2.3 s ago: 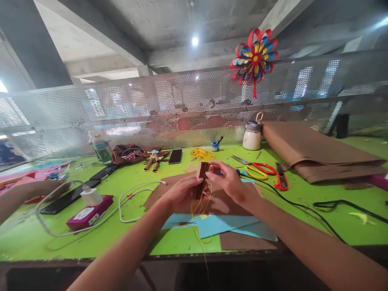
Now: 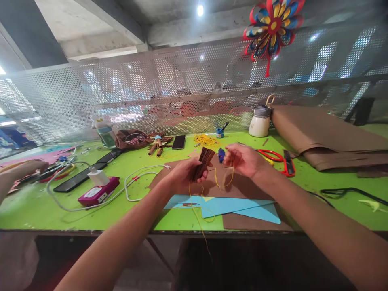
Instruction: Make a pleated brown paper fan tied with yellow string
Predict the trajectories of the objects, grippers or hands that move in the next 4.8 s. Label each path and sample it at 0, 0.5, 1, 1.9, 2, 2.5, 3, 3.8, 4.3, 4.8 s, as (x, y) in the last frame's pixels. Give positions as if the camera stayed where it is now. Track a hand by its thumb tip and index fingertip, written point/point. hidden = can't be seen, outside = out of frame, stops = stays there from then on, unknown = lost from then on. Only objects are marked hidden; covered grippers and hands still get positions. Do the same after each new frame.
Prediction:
pleated brown paper fan: (203, 163) (199, 161) (191, 159) (196, 157) (197, 158) (197, 161) (196, 159) (204, 175) (204, 175) (207, 176)
long yellow string: (218, 184) (223, 170) (192, 195) (202, 205) (203, 205) (203, 208) (206, 211) (195, 204) stops
left hand: (202, 163)/(212, 167) (201, 161)/(208, 162) (195, 154)/(199, 158) (202, 154)/(207, 163) (202, 153)/(206, 161) (196, 150)/(204, 150) (205, 155)/(204, 160) (211, 168)/(213, 178) (209, 167)/(216, 178) (209, 169)/(216, 180)
right hand: (228, 147)/(229, 149) (239, 136)/(237, 134) (229, 149)/(226, 147) (202, 176)/(200, 178) (202, 176)/(202, 181) (198, 180)/(201, 191) (199, 186)/(201, 192) (215, 160)/(217, 163) (222, 162)/(225, 165) (232, 156)/(233, 162)

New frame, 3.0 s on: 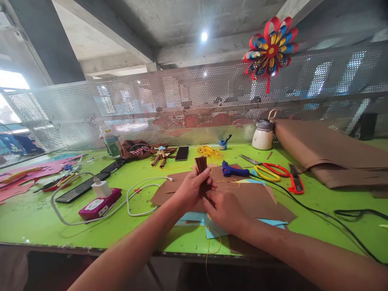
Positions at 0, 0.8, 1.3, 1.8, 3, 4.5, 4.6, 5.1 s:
pleated brown paper fan: (202, 173) (210, 190) (210, 190) (213, 191) (220, 193) (207, 178) (207, 179) (214, 185)
long yellow string: (212, 230) (201, 222) (197, 221) (200, 222) (203, 227) (197, 220) (197, 221) (236, 182)
left hand: (211, 169)/(210, 174) (217, 183)/(219, 194) (216, 182)/(222, 193) (216, 184)/(222, 196) (224, 187)/(223, 201) (210, 172)/(213, 181) (211, 174)/(213, 183) (220, 183)/(218, 193)
right hand: (204, 201)/(207, 208) (222, 174)/(223, 178) (229, 177)/(232, 180) (239, 171)/(241, 177) (238, 156)/(243, 164) (227, 180)/(228, 186) (236, 170)/(238, 178) (253, 146)/(260, 153)

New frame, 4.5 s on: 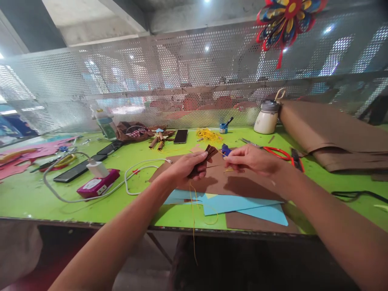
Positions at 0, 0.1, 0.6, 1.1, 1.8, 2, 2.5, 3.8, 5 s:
pleated brown paper fan: (204, 160) (204, 161) (211, 167) (194, 152) (175, 131) (178, 129) (170, 123) (176, 136) (175, 139)
long yellow string: (193, 200) (192, 201) (234, 164) (191, 191) (191, 170) (192, 163) (190, 165) (194, 176) (190, 183)
left hand: (207, 154)/(210, 163) (208, 155)/(210, 165) (217, 164)/(215, 175) (200, 147)/(201, 151) (180, 121)/(182, 126) (182, 119)/(183, 123) (173, 108)/(172, 114) (182, 124)/(179, 130) (185, 126)/(179, 139)
right hand: (225, 161)/(226, 167) (235, 151)/(237, 159) (255, 126)/(262, 133) (250, 137)/(250, 141) (193, 184)/(192, 187) (190, 184)/(192, 184) (189, 191)/(195, 198) (201, 196)/(196, 210) (194, 215)/(195, 234)

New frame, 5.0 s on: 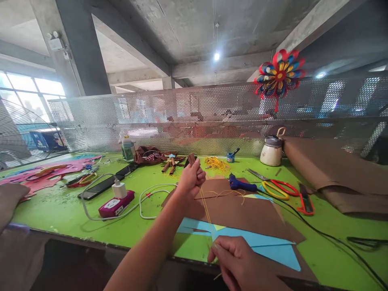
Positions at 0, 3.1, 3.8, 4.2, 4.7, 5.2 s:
pleated brown paper fan: (194, 167) (209, 185) (212, 195) (215, 202) (208, 219) (217, 214)
long yellow string: (206, 209) (261, 268) (262, 268) (187, 196) (146, 220) (177, 248)
left hand: (202, 158)/(197, 167) (214, 176)/(213, 175) (193, 177)/(199, 177) (172, 189)/(173, 179) (103, 216)/(104, 209) (219, 225)/(215, 211)

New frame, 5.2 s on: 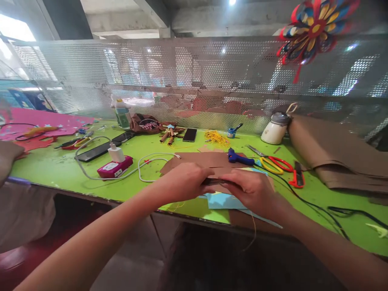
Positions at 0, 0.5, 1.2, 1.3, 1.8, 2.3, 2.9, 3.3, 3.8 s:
pleated brown paper fan: (213, 181) (203, 174) (207, 166) (209, 163) (225, 164) (228, 166) (226, 175) (229, 175) (238, 161)
long yellow string: (173, 207) (239, 174) (180, 184) (181, 182) (187, 181) (200, 170) (194, 176) (193, 174) (203, 172)
left hand: (214, 190)/(211, 179) (203, 176)/(200, 180) (206, 170)/(205, 172) (208, 167)/(208, 170) (221, 169)/(223, 171) (193, 181)/(195, 185) (183, 180)/(178, 191) (175, 177)/(171, 188) (185, 181)/(184, 194)
right hand: (226, 187)/(217, 181) (264, 177)/(260, 182) (239, 174)/(236, 176) (230, 175)/(228, 180) (228, 169)/(221, 169) (234, 170)/(230, 167) (236, 178)/(229, 176) (238, 177)/(232, 177) (246, 166)/(241, 162)

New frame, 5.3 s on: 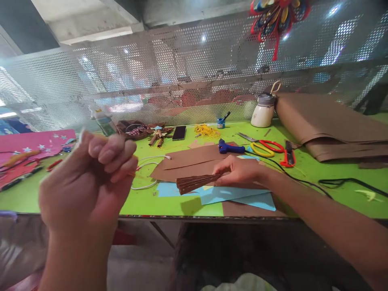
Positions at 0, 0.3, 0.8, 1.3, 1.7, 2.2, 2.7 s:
pleated brown paper fan: (199, 182) (200, 171) (231, 166) (219, 161) (219, 162) (211, 172) (217, 175)
long yellow string: (155, 173) (199, 141) (237, 93) (190, 128) (170, 140) (172, 156) (175, 157)
left hand: (97, 137)/(93, 156) (168, 18)/(185, 44) unknown
right hand: (217, 184)/(216, 184) (217, 192)/(208, 186) (235, 182)/(210, 170) (217, 176)/(214, 183) (217, 178)/(221, 184) (209, 184)/(218, 190) (214, 189)/(230, 193)

